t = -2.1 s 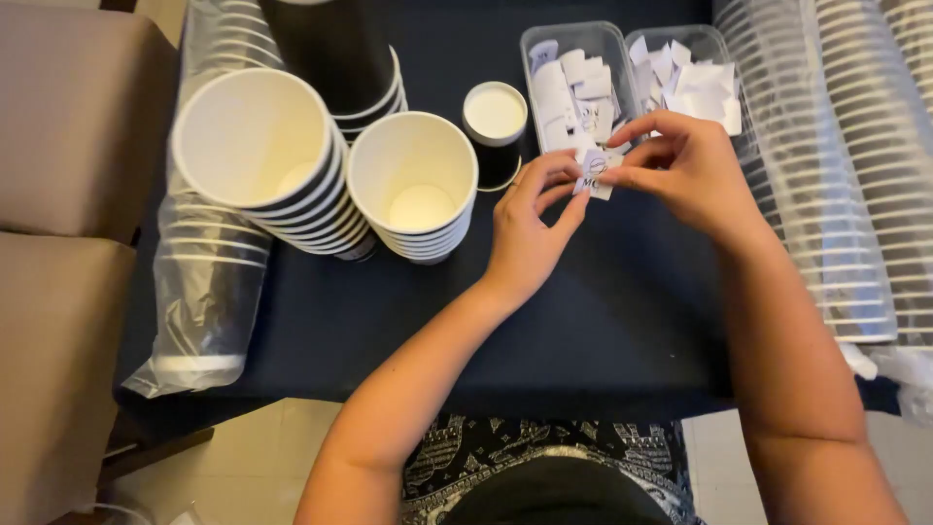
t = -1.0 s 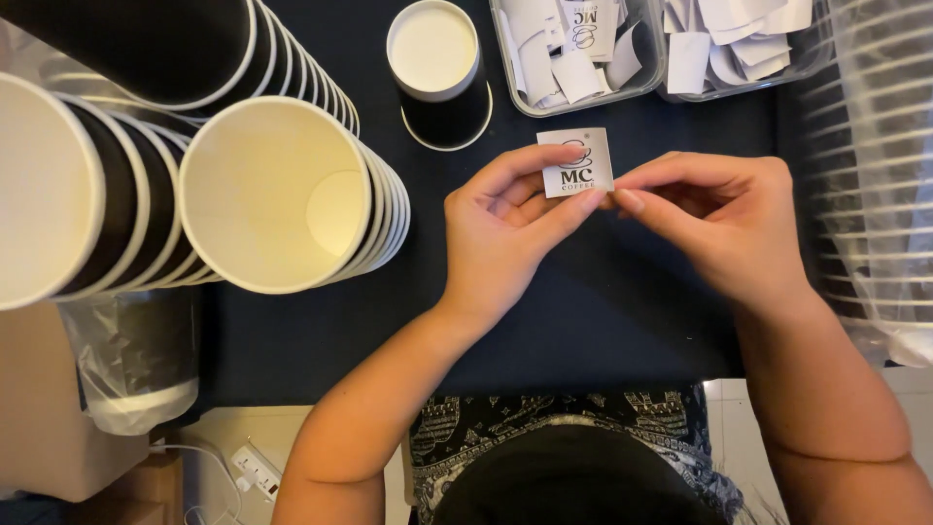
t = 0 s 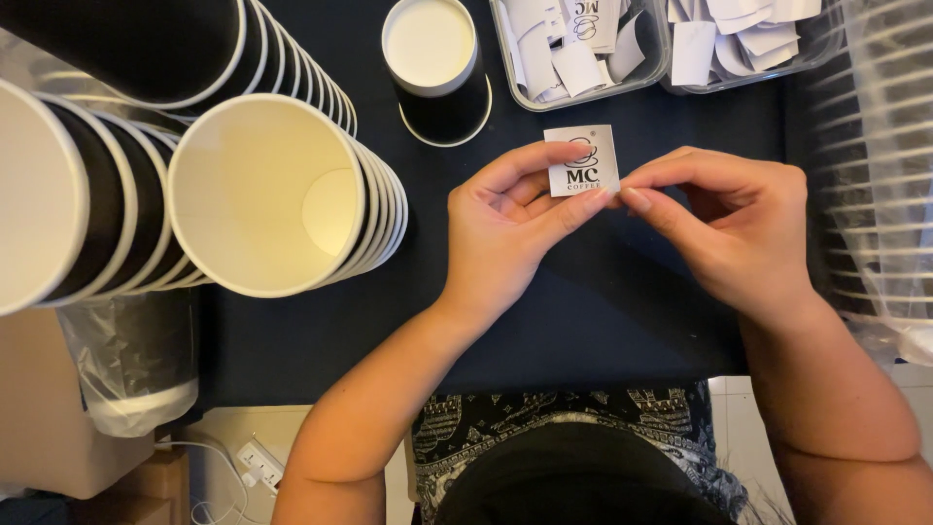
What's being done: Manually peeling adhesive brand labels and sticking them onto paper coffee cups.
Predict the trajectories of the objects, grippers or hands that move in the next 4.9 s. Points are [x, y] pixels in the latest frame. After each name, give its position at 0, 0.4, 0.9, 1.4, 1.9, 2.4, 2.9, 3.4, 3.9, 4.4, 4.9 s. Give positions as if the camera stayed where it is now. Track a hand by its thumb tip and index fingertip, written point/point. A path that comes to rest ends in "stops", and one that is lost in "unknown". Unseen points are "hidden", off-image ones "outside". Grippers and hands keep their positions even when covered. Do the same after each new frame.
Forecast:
white MC Coffee label: [582, 160] [581, 159] [584, 159] [620, 177] [592, 134] [606, 141] outside outside [658, 331] [688, 84] [646, 210]
black paper cup: [436, 71] [436, 71] [436, 71] [436, 71] [436, 71] [436, 71] [436, 71] outside [586, 136] [546, 119] [605, 176]
white label backing paper: hidden hidden hidden [651, 167] outside outside hidden hidden hidden hidden hidden
left hand: [601, 203]/[584, 154] [601, 203]/[583, 154] [603, 203]/[588, 151] [606, 195]/[609, 186] [540, 165]/[556, 155] [596, 198]/[572, 166] [576, 187]/[586, 202] [571, 168]/[580, 122] [535, 175]/[569, 112] [582, 186]/[535, 102] [620, 230]/[573, 129]
right hand: [624, 196]/[625, 193] [625, 195]/[624, 192] [623, 195]/[626, 194] [627, 199]/[629, 202] [747, 27]/[740, 13] [618, 165]/[620, 155] [541, 130]/[619, 15] [510, 54]/outside [572, 240]/[707, 195] [677, 154]/[706, 92] [665, 167]/[674, 196]

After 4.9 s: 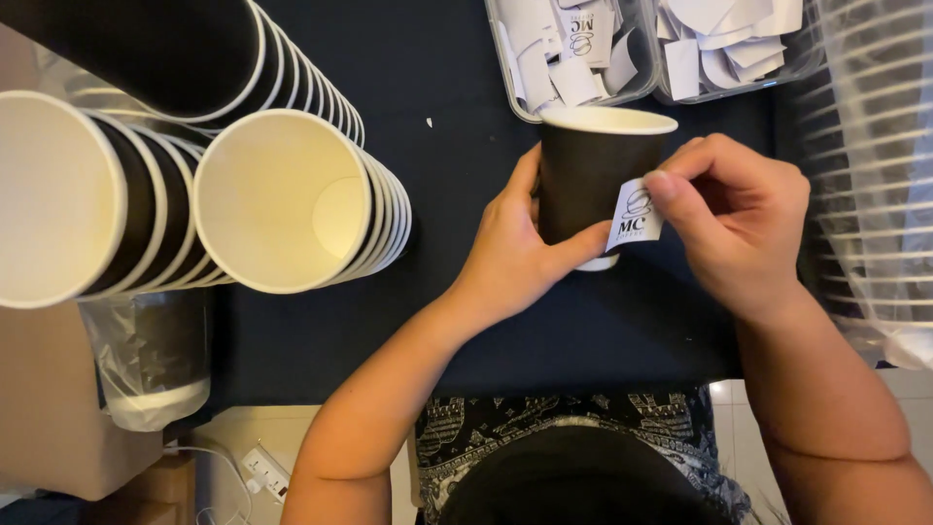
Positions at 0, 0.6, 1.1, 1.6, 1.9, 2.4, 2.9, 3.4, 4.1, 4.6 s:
white MC Coffee label: [636, 213] [621, 208] [613, 208] [600, 205] [622, 220] [604, 262] [507, 183] hidden hidden hidden
black paper cup: [601, 182] [599, 195] [598, 193] [593, 196] [608, 194] [620, 204] [557, 43] [259, 204] stops
left hand: [611, 232]/[566, 137] [595, 214]/[572, 136] [592, 198]/[573, 133] [551, 175]/[576, 134] [563, 192]/[559, 130] [566, 212]/[574, 130] [491, 182]/[564, 183] [506, 179]/[541, 137] [497, 171]/[532, 160] [510, 166]/[533, 150]
right hand: [652, 172]/[662, 199] [636, 175]/[656, 208] [626, 178]/[651, 209] [583, 243]/[681, 241] [588, 231]/[681, 238] [625, 251]/[694, 129] [484, 220]/outside [469, 7]/outside [579, 61]/[580, 18] [605, 8]/outside

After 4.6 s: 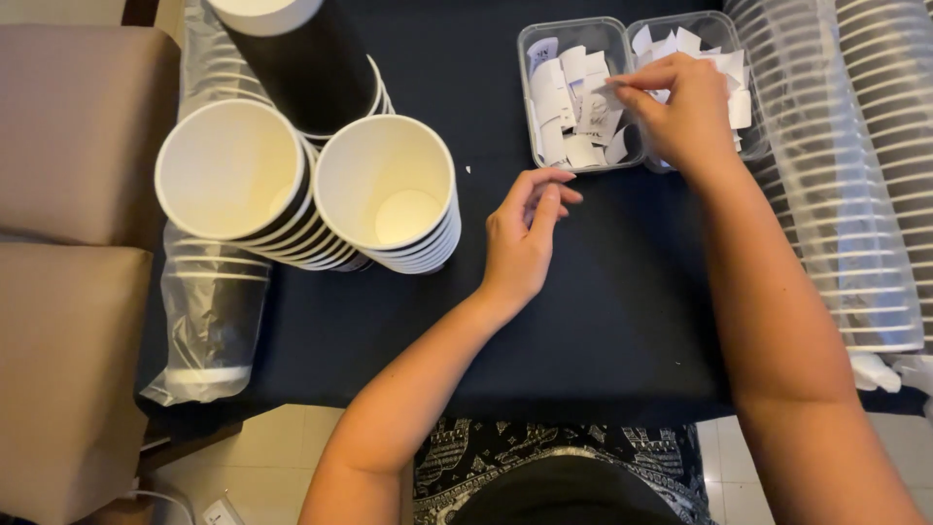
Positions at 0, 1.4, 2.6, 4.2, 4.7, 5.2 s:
white MC Coffee label: [601, 99] [586, 205] [598, 215] [584, 188] [571, 182] [578, 262]
black paper cup: [296, 58] [296, 58] [296, 58] [296, 58] [405, 114] [500, 161]
left hand: [553, 188]/[570, 178] [608, 218]/[602, 200] [625, 229]/[608, 216] [541, 189]/[584, 225] [530, 185]/[563, 217] [515, 237]/[547, 136]
right hand: [620, 90]/[612, 79] [626, 220]/[612, 228] [627, 225]/[627, 238] [560, 91]/[595, 34] unknown

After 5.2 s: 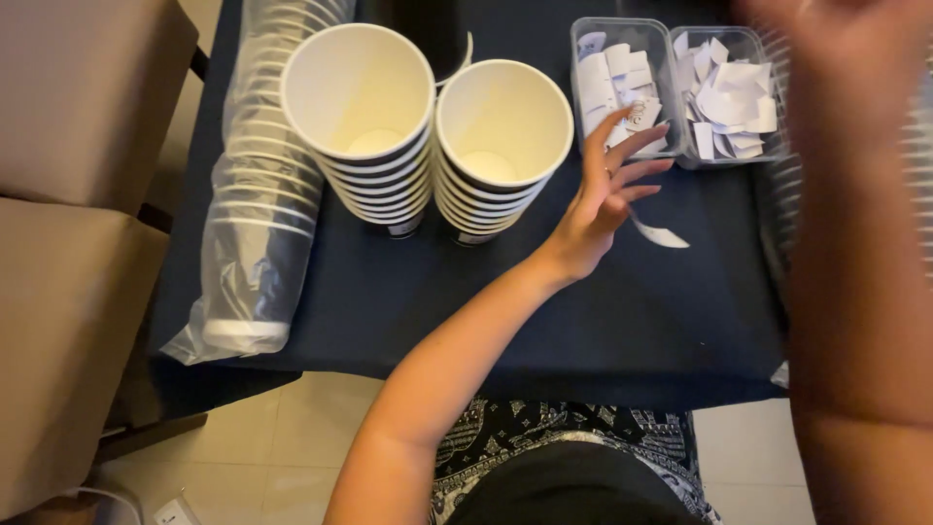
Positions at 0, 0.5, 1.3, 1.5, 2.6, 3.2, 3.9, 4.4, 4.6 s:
white MC Coffee label: [659, 232] [638, 220] [628, 239] [666, 240] [830, 139] [873, 165] [774, 216] [708, 213] [705, 215]
black paper cup: [589, 140] [652, 181] [656, 212] [667, 216] [699, 182] [732, 176] [671, 200] stops
left hand: [613, 199]/[627, 112] [621, 186]/[680, 157] [639, 204]/[659, 167] [656, 212]/[682, 159] [603, 154]/[681, 145] [635, 174]/[680, 157] [650, 182]/[671, 164] [670, 196]/[667, 158] [679, 209]/[662, 158]

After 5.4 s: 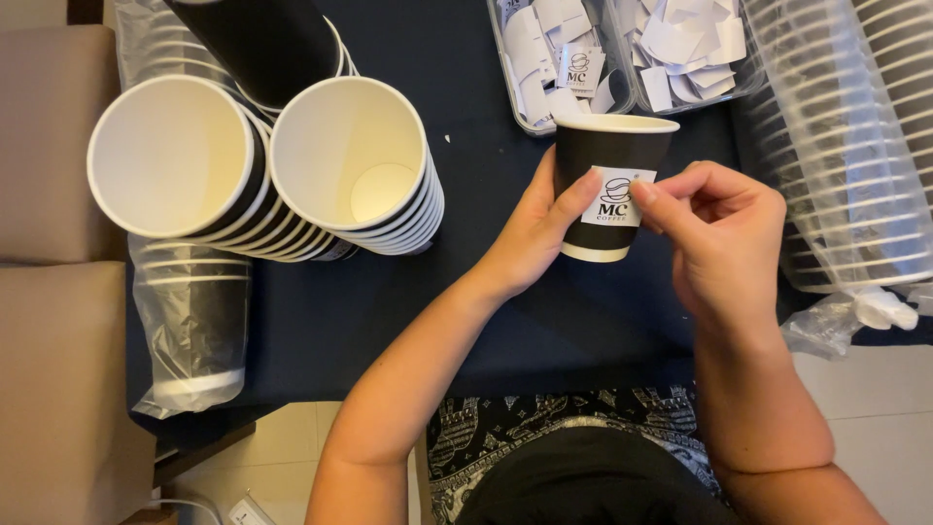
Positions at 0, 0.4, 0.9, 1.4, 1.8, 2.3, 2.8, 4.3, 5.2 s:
white MC Coffee label: [617, 197] [625, 207] [618, 216] hidden hidden hidden [456, 104] stops
black paper cup: [608, 185] [621, 200] [616, 190] [513, 2] [436, 57] stops
white MC Coffee label: hidden hidden hidden hidden hidden [585, 73] [579, 89] [559, 134] [563, 135]
left hand: [591, 179]/[596, 132] [583, 175]/[606, 150] [567, 179]/[576, 128] [535, 160]/[550, 135] [546, 176]/[549, 142] [544, 174]/[554, 144] [559, 154]/[561, 124] [579, 156]/[561, 112] [582, 158]/[563, 112]
right hand: [636, 184]/[652, 198] [610, 205]/[676, 225] [588, 184]/[702, 157] [451, 32]/outside [450, 60]/outside [583, 85]/[590, 54] [576, 90]/[579, 60] [592, 166]/[588, 161] [593, 163]/[590, 162]

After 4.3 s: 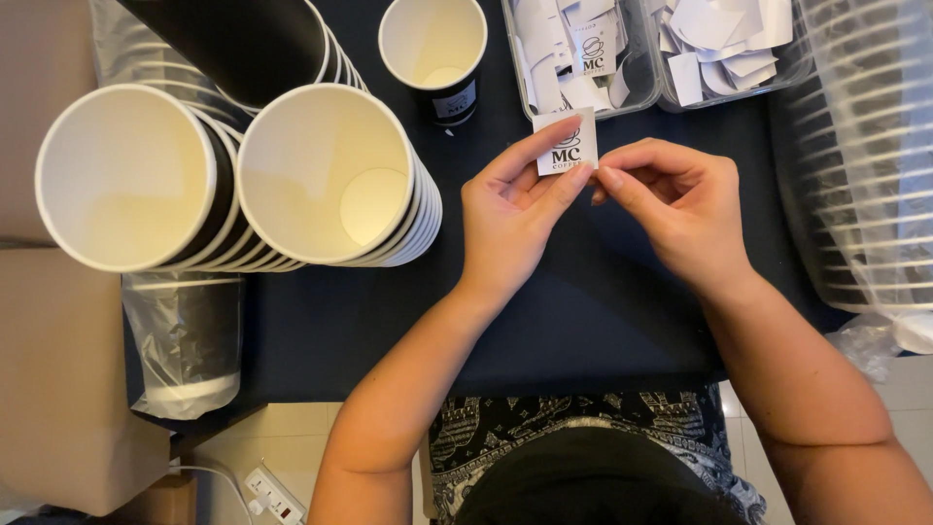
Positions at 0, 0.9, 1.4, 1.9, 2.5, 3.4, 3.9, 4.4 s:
white MC Coffee label: [566, 141] [570, 143] [592, 160] [575, 133] [590, 127] [687, 113] [786, 99] [605, 313]
black paper cup: [233, 44] [233, 44] [233, 44] [233, 44] [233, 44] [425, 25] [544, 14] [590, 155]
white label backing paper: hidden hidden [619, 150] [652, 97] [706, 22] stops
left hand: [586, 168]/[568, 117] [589, 171]/[571, 116] [618, 180]/[611, 145] [535, 144]/[533, 139] [574, 175]/[558, 157] [549, 171]/[553, 139] [502, 128]/[571, 115] [575, 155]/[607, 145]
right hand: [601, 176]/[597, 170] [602, 174]/[599, 173] [609, 175]/[610, 176] [705, 102]/[699, 106] [633, 148]/[623, 155] unknown

